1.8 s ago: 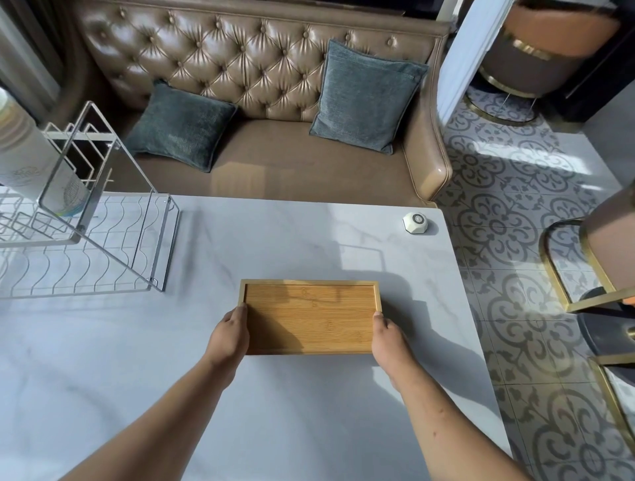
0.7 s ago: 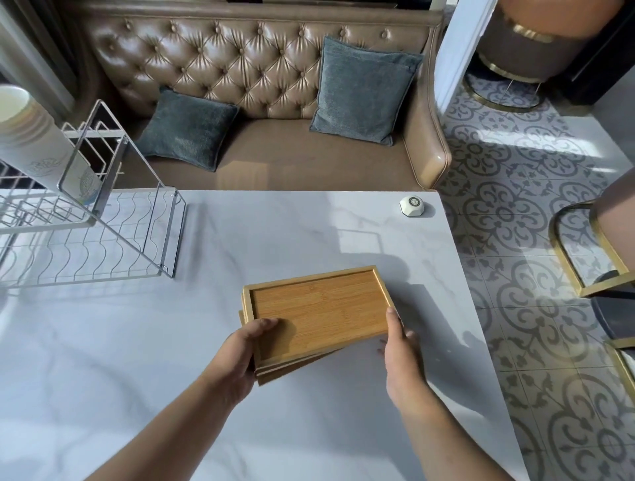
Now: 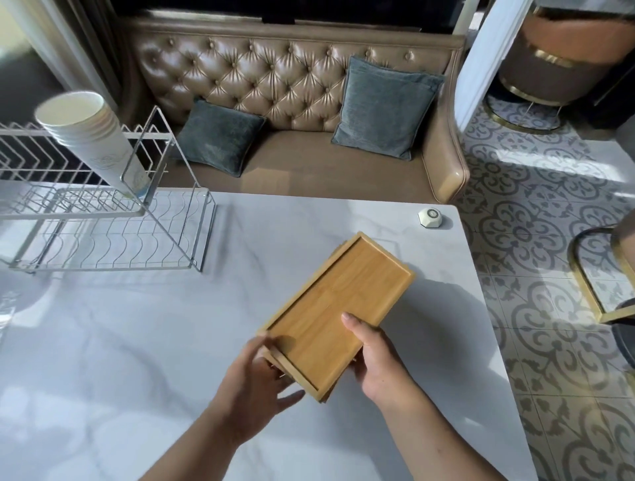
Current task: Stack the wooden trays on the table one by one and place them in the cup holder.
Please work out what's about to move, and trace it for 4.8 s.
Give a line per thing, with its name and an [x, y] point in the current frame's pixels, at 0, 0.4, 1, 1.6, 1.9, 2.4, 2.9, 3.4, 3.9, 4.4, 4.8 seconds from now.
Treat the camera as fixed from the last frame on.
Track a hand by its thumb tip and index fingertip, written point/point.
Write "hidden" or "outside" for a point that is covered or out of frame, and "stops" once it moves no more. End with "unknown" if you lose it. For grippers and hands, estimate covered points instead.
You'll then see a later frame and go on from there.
stack of wooden trays: [338, 312] [299, 329] [301, 335] [315, 334] [314, 345] [313, 360] [314, 355] [289, 376] [138, 369] [50, 335] [69, 288]
left hand: [276, 337]/[298, 345] [289, 317]/[294, 314] [292, 368]/[279, 321] [298, 377]/[290, 334] [297, 394]/[292, 343] [295, 409]/[299, 365] [300, 370]/[305, 329] [278, 386]/[289, 364] [93, 386]/[127, 372] outside/[31, 368] [14, 322]/[55, 318]
right hand: [337, 317]/[340, 310] [302, 340]/[302, 320] [300, 375]/[314, 324] [315, 381]/[328, 329] [319, 395]/[334, 330] [326, 405]/[336, 337] [330, 371]/[335, 323] [297, 358]/[294, 348] [108, 416]/[143, 394] [17, 371]/[50, 365] [32, 333]/[74, 321]

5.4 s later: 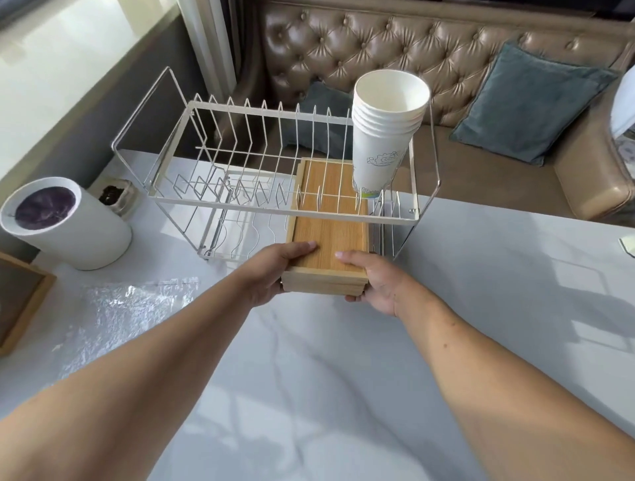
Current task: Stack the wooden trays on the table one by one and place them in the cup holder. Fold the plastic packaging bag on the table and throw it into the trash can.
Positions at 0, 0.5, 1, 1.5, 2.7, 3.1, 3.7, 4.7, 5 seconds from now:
clear plastic packaging bag: [124, 322] [124, 322] [124, 322] [124, 322] outside outside outside outside outside
left hand: [318, 247]/[318, 253] [309, 253]/[306, 256] [308, 262]/[306, 251] [256, 332]/[226, 301] [277, 471]/[266, 405] [379, 480]/[363, 411] [508, 441]/[491, 409] [466, 393]/[470, 385] [466, 373]/[465, 379]
right hand: [333, 257]/[334, 257] [334, 260]/[342, 262] [340, 268]/[345, 264] [322, 347]/[354, 311] [316, 446]/[325, 387] [415, 462]/[426, 404] [539, 462]/[526, 413] [607, 429]/[603, 428] outside

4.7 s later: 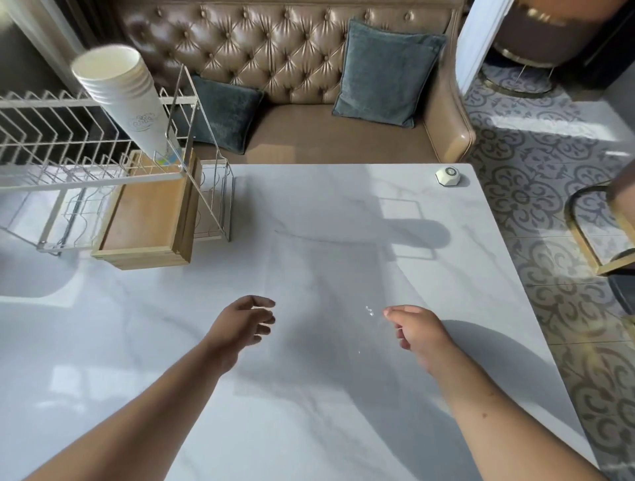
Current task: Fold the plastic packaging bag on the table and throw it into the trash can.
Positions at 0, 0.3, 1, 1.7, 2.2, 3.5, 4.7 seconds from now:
clear plastic packaging bag: [322, 319] [317, 311] [350, 326] [491, 339] [543, 349] [503, 329] [597, 352]
left hand: [268, 312]/[273, 306] [253, 293]/[255, 299] [289, 288]/[285, 295] [555, 303]/[464, 256] [543, 344]/[550, 347] [474, 319]/[485, 319] [632, 337]/outside
right hand: [386, 316]/[384, 316] [390, 314]/[388, 314] [430, 334]/[433, 344] [531, 338]/[524, 345] [627, 375]/[611, 367] [543, 359]/[530, 345] outside

